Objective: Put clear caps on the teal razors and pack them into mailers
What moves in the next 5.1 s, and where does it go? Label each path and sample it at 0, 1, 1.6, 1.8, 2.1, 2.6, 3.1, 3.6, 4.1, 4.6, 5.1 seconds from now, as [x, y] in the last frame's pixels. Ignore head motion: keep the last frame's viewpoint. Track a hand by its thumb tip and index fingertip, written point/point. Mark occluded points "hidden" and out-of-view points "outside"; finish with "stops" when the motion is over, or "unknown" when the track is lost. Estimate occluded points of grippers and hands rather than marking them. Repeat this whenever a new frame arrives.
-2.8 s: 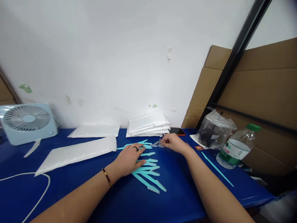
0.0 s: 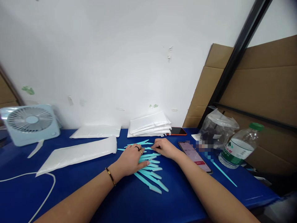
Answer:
clear razor cap: hidden [159, 148] [158, 149] [158, 149] [154, 152] [156, 154] [152, 153] hidden hidden hidden hidden
clear razor cap: hidden hidden hidden hidden hidden hidden hidden [161, 140] [161, 141] [162, 147] [158, 139]
left hand: [150, 163]/[147, 150] [137, 160]/[148, 153] [140, 150]/[142, 152] [140, 152]/[141, 154] [140, 152]/[142, 154] [139, 152]/[142, 155] [139, 152]/[142, 153] [143, 152]/[142, 143] [140, 150]/[142, 148] [137, 148]/[141, 148] [137, 144]/[140, 144]
right hand: [154, 149]/[151, 150] [162, 150]/[161, 149] [162, 150]/[159, 150] [161, 150]/[159, 150] [157, 153]/[155, 152] [158, 155]/[156, 154] [153, 154]/[152, 153] [172, 150]/[169, 147] [165, 149]/[160, 141] [167, 147]/[162, 149] [158, 138]/[157, 134]

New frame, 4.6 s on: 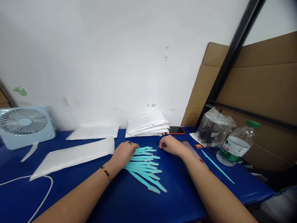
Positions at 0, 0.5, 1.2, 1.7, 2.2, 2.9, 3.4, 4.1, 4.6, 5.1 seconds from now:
clear razor cap: [160, 146] [156, 139] [153, 142] [150, 142] [151, 146] [151, 146] hidden hidden hidden hidden
clear razor cap: hidden hidden hidden hidden hidden hidden [168, 150] [162, 152] [154, 142] [153, 141]
right hand: [165, 147]/[160, 148] [156, 138]/[155, 134] [153, 139]/[157, 140] [150, 143]/[154, 144] [151, 142]/[155, 143] [151, 143]/[155, 144] [166, 145]/[167, 143] [164, 153]/[163, 150] [155, 143]/[153, 141] [155, 140]/[155, 142]

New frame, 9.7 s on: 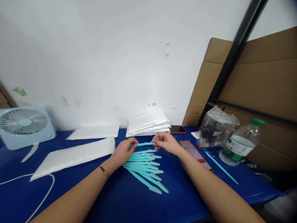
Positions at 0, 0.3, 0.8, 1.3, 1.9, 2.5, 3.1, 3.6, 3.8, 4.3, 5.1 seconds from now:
teal razor: [143, 144] [143, 144] [144, 146] [143, 146] [143, 147] [143, 145] [143, 151] [142, 150] [142, 149] [142, 147] [140, 144]
left hand: [137, 144]/[138, 145] [137, 144]/[138, 145] [137, 145]/[138, 147] [137, 145]/[139, 147] [137, 145]/[139, 147] [136, 144]/[138, 146] [138, 150]/[140, 148] [135, 148]/[138, 149] [135, 146]/[139, 148] [136, 145]/[139, 147] [134, 143]/[137, 144]
right hand: [153, 141]/[153, 142] [153, 141]/[153, 142] [153, 143]/[152, 144] [153, 144]/[152, 145] [152, 144]/[152, 145] [156, 144]/[155, 145] [158, 147]/[155, 148] [161, 146]/[158, 147] [161, 147]/[158, 147] [156, 145]/[156, 146] [157, 141]/[157, 140]

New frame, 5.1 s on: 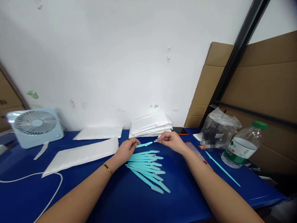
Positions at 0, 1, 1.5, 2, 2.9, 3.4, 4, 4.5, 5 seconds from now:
white padded mailer: [81, 155] [81, 155] [81, 155] [81, 155] [81, 155] [80, 156] [107, 169] [114, 163] [126, 168]
bunch of teal razors: [147, 167] [149, 165] [151, 165] [149, 180] [161, 182] [161, 169] [171, 169] [163, 162] [153, 164]
left hand: [137, 143]/[140, 145] [144, 175]/[147, 153] [150, 170]/[151, 166] unknown
right hand: [159, 142]/[159, 141] [158, 185]/[149, 150] [159, 172]/[154, 164] [136, 157]/[141, 155] [156, 210]/[157, 202] [160, 191]/[170, 189] [177, 193]/[186, 189] [169, 181]/[172, 173] [160, 166]/[151, 156]

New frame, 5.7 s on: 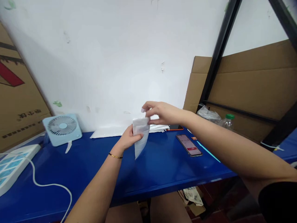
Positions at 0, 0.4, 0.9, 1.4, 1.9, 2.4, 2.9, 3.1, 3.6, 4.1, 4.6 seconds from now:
white padded mailer: [141, 135] [147, 170] [139, 147] [108, 129] stops
white padded mailer: [150, 119] [150, 119] [150, 119] [150, 119] [147, 118] [135, 151] [137, 126] [134, 124] [120, 123] [128, 123] [113, 150]
bunch of teal razors: hidden hidden hidden hidden hidden hidden [155, 152] [153, 149] [156, 143] [154, 147] [156, 146]
left hand: [144, 136]/[145, 127] [150, 203]/[158, 190] [133, 165]/[132, 155] [124, 165]/[124, 158] [134, 153]/[133, 147] [127, 139]/[137, 138] [147, 127]/[140, 122] [144, 125]/[135, 121] [131, 125]/[122, 122] [130, 133]/[123, 121] [145, 153]/[143, 152]
right hand: [150, 126]/[149, 125] [162, 199]/[157, 195] [151, 147]/[152, 151] [125, 119]/[127, 119] [156, 113]/[158, 112] [153, 173]/[145, 176] [157, 141]/[152, 140] [153, 139]/[151, 142] [162, 132]/[163, 138] [160, 134]/[160, 138] [161, 135]/[160, 135]

